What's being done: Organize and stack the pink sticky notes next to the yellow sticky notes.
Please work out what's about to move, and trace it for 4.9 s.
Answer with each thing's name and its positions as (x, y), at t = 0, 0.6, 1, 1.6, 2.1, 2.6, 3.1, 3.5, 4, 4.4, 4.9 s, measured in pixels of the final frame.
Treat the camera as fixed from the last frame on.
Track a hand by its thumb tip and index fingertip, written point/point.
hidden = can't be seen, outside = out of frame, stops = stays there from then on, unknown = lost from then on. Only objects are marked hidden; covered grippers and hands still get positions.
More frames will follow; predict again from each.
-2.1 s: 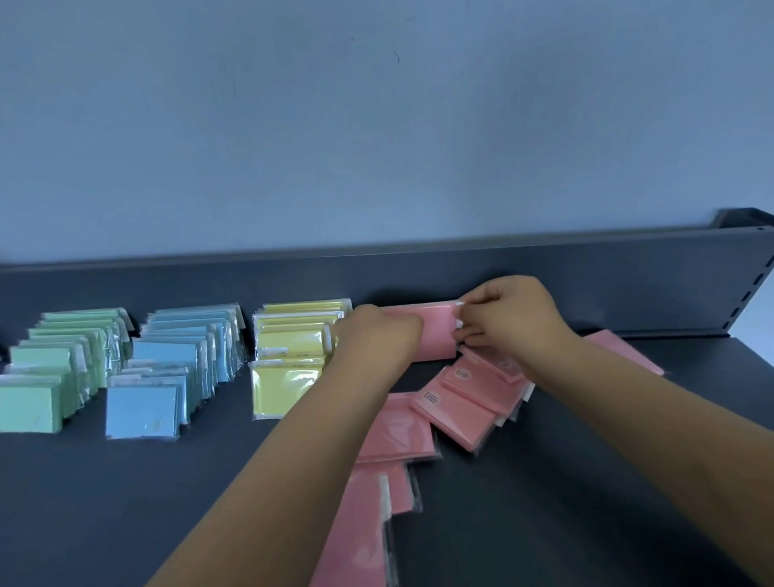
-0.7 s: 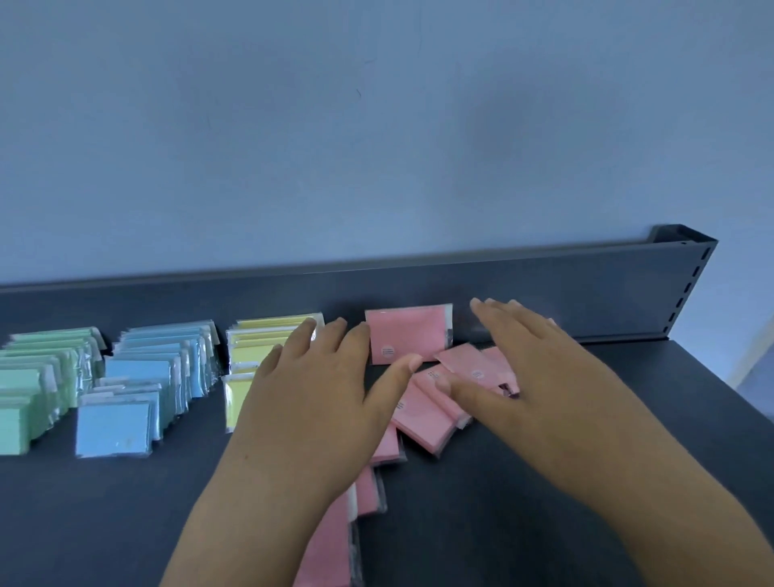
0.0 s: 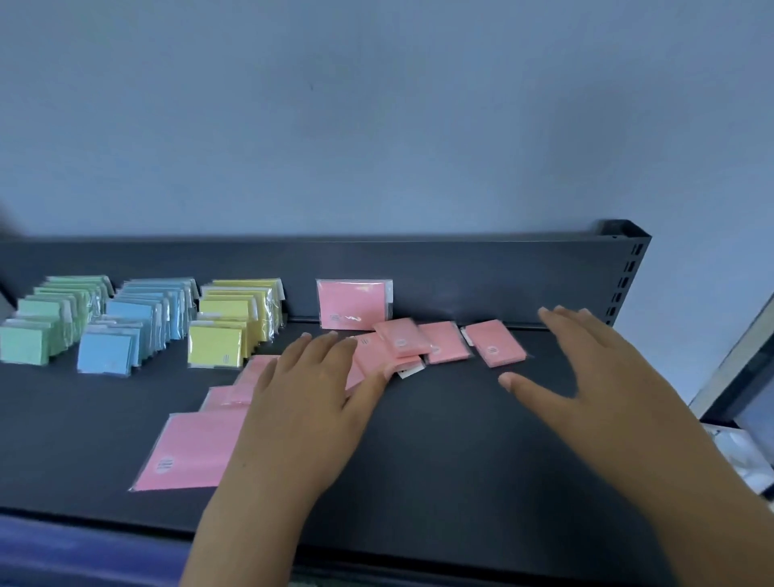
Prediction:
pink rectangular sticky note pack: (256, 374) (256, 374) (256, 374) (245, 377) (253, 382) (249, 353) (332, 360) (345, 323) (340, 301) (356, 310) (352, 309)
left hand: (383, 372)/(359, 344) (250, 366)/(248, 339) (158, 368)/(191, 345) (203, 360)/(228, 363) (200, 366)/(210, 361) (185, 359)/(172, 337) (269, 356)/(261, 289) (293, 311)/(285, 326) (297, 287)/(291, 299) (319, 297)/(315, 307) (313, 284)/(307, 295)
right hand: (508, 370)/(541, 297) (395, 360)/(435, 295) (318, 371)/(370, 318) (268, 368)/(284, 393) (277, 394)/(292, 409) (279, 354)/(298, 358) (366, 348)/(358, 341) (381, 306)/(373, 295) (370, 285)/(361, 284) (383, 296)/(377, 294) (379, 275)/(395, 288)

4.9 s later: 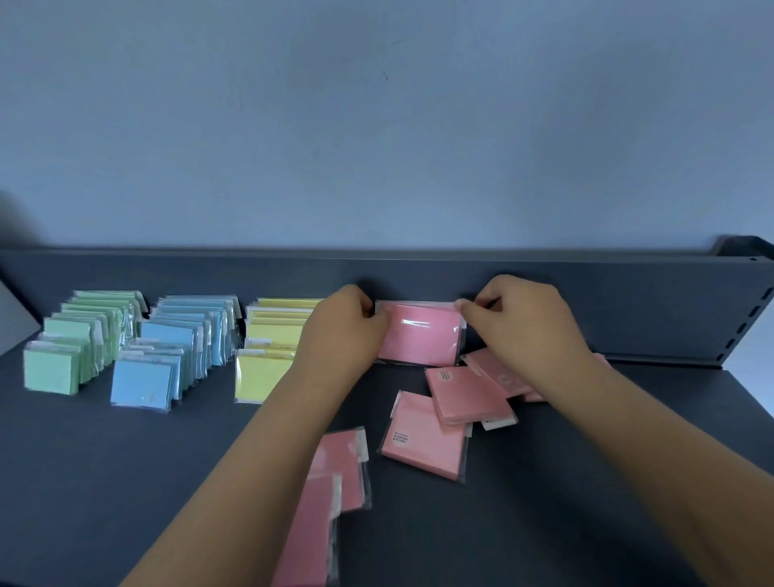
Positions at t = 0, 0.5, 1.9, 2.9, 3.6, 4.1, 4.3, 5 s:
pink rectangular sticky note pack: (340, 460) (340, 460) (340, 460) (307, 457) (256, 414) (213, 372) (260, 384) (367, 353)
left hand: (380, 308)/(371, 321) (452, 347)/(409, 332) (360, 412)/(349, 363) (244, 425)/(239, 447) (171, 388)/(185, 368) (136, 391)/(81, 393) (176, 395)/(155, 405) (321, 352)/(332, 368)
right hand: (461, 300)/(479, 315) (525, 356)/(525, 310) (529, 420)/(581, 346) (294, 442)/(332, 434) (273, 411)/(276, 394) (213, 396)/(233, 362) (250, 404)/(297, 365) (411, 365)/(381, 358)

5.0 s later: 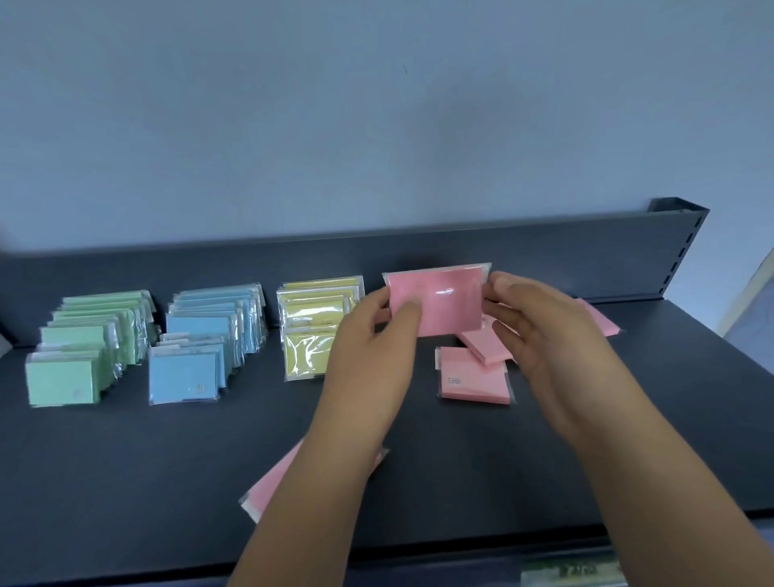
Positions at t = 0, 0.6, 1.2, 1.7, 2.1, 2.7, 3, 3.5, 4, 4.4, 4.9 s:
pink rectangular sticky note pack: (437, 301) (459, 288) (441, 302) stops
large pink sticky note pack: (290, 478) (290, 478) (290, 478) (290, 478) (290, 478) (290, 478) (290, 478) (305, 486) (270, 443) (269, 400) (377, 389)
left hand: (417, 297)/(438, 303) (438, 245)/(442, 282) (438, 275)/(428, 308) (485, 282)/(419, 251) (447, 306)/(393, 270) (342, 358)/(318, 320) (294, 414)/(285, 372) (257, 520)/(247, 469) (207, 462)/(193, 476) (198, 419)/(211, 401) (360, 410)/(345, 401)
right hand: (501, 293)/(474, 292) (503, 253)/(485, 244) (495, 277)/(490, 285) (532, 274)/(526, 235) (475, 321)/(485, 268) (448, 359)/(475, 295) (390, 392)/(425, 332) (304, 440)/(325, 464) (302, 413)/(279, 405) (330, 399)/(295, 395) (422, 411)/(393, 386)

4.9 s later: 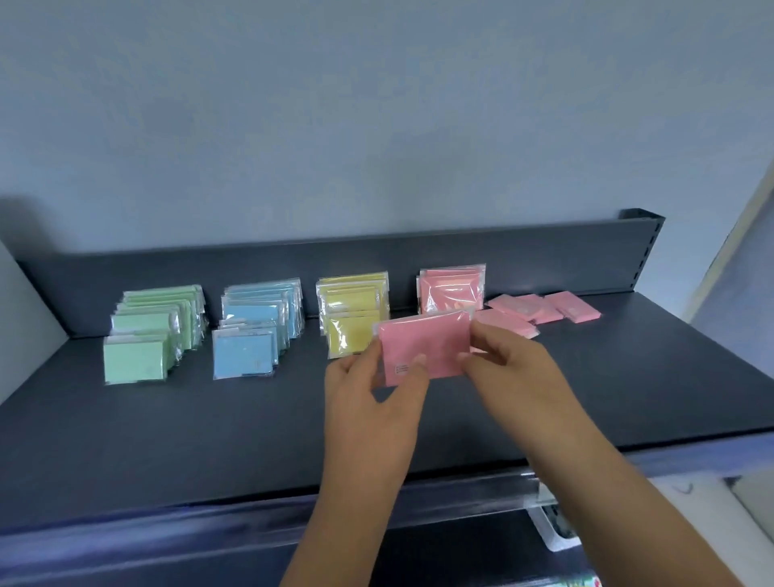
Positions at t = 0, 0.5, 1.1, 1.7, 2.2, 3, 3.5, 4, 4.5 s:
large pink sticky note pack: (424, 347) (424, 310) (459, 292) (460, 298) stops
left hand: (423, 353)/(415, 343) (437, 305)/(427, 305) (437, 252)/(456, 285) (458, 254)/(436, 299) (500, 258)/(468, 257) (495, 316)/(463, 307) (362, 332)/(354, 323) (268, 336)/(256, 331) (176, 361)/(193, 342)
right hand: (464, 358)/(440, 341) (454, 315)/(448, 312) (480, 297)/(477, 287) (498, 295)/(495, 302) (530, 263)/(525, 244) (586, 312)/(585, 273) (447, 341)/(463, 298) (360, 343)/(386, 291) (295, 352)/(330, 307)

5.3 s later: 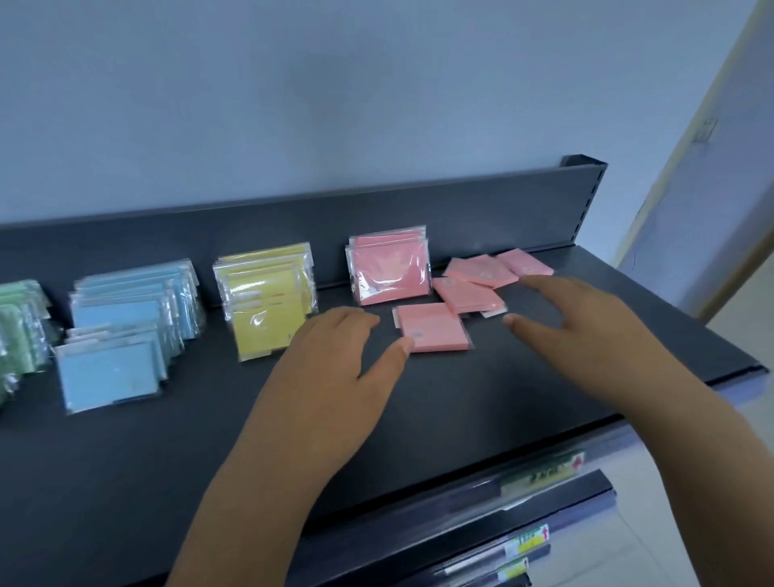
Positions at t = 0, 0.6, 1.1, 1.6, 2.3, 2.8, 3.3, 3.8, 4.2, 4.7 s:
pink square sticky note pack: (467, 294) (478, 294) (531, 288) (544, 274) (470, 247) (415, 264) (403, 287) (397, 275) stops
left hand: (409, 339)/(389, 309) (479, 291)/(456, 295) (565, 290)/(542, 312) (539, 254)/(553, 263) (466, 230)/(477, 231) (382, 237)/(393, 246) (373, 283)/(377, 289) (369, 259)/(371, 275) (376, 257)/(348, 236) (385, 264)/(356, 254)
right hand: (509, 316)/(520, 272) (495, 284)/(512, 303) (556, 289)/(546, 278) (586, 244)/(581, 224) (521, 216)/(522, 201) (448, 236)/(448, 222) (423, 257)/(418, 260) (415, 247)/(418, 250) (396, 215)/(431, 181) (422, 261)/(448, 216)

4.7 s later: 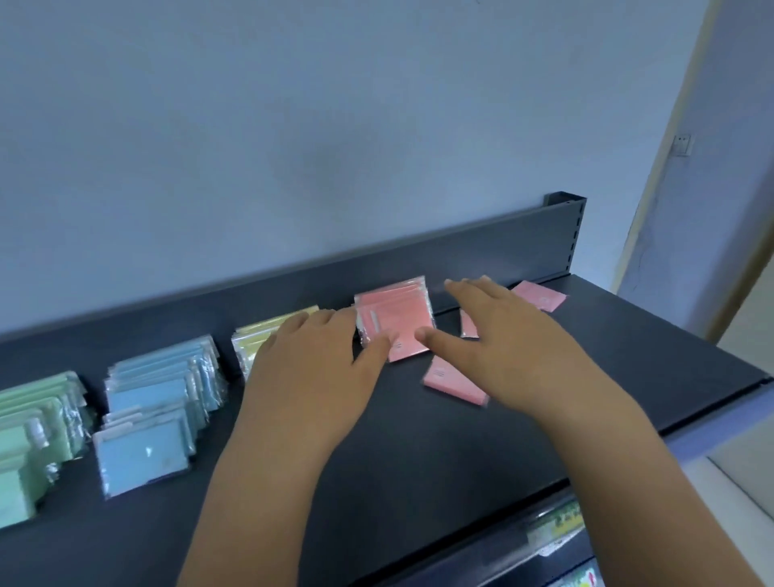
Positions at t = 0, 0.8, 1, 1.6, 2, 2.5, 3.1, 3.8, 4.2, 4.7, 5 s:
pink square sticky note pack: (457, 379) (457, 379) (457, 379) (467, 361) (516, 327) (575, 303) (493, 340) (433, 339) (408, 330) stops
left hand: (390, 329)/(363, 319) (555, 351)/(504, 345) (556, 331)/(509, 320) (512, 342)/(465, 331) (569, 319)/(526, 310) (588, 314)/(579, 292) (488, 361)/(483, 334) (428, 349)/(441, 341) (401, 338)/(398, 321) (398, 317)/(372, 320) (412, 322)/(374, 321)
right hand: (423, 323)/(442, 275) (641, 309)/(628, 266) (617, 305)/(605, 264) (599, 306)/(582, 290) (586, 300)/(590, 312) (597, 280)/(598, 281) (521, 318)/(510, 324) (468, 340)/(446, 324) (424, 324)/(431, 328) (412, 314)/(422, 265) (426, 320)/(444, 294)

